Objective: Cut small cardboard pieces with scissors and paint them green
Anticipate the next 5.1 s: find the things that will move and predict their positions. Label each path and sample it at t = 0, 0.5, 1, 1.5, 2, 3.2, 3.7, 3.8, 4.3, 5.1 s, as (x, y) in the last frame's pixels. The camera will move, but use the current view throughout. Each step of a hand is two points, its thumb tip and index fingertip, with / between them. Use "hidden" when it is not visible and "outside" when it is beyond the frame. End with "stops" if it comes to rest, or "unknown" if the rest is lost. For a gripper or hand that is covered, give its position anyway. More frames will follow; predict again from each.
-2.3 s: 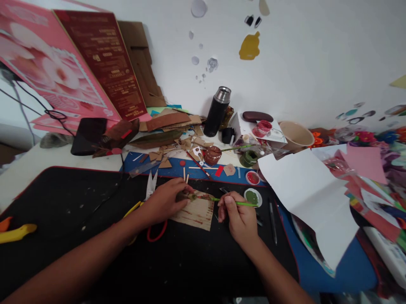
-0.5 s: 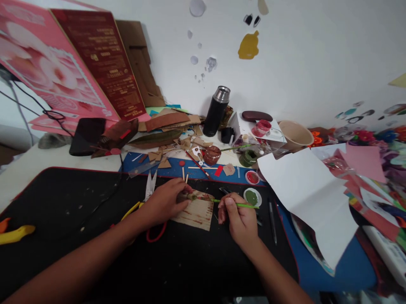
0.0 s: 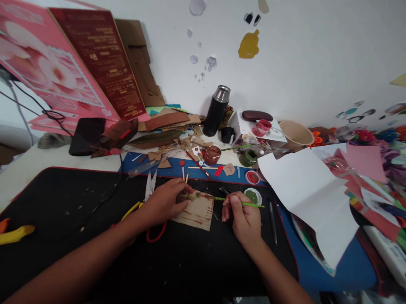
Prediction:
green paintbrush: (233, 201) (232, 202) (232, 203) (224, 203) (225, 203) (223, 204) (223, 204) (224, 203) stops
right hand: (232, 194)/(224, 206) (231, 195)/(223, 206) (231, 196)/(223, 208) (225, 198)/(217, 210) (225, 197)/(217, 209) (222, 199)/(214, 210) (221, 198)/(214, 210) (223, 198)/(216, 210) (222, 199)/(214, 210) (226, 199)/(218, 211)

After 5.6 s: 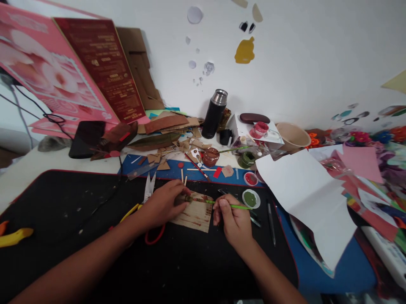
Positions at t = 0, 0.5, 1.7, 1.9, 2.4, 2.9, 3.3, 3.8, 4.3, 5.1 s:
right hand: (221, 199)/(214, 210) (224, 197)/(217, 210) (228, 199)/(219, 210) (227, 200)/(219, 211) (230, 199)/(221, 211) (226, 200)/(218, 215) (228, 199)/(220, 214) stops

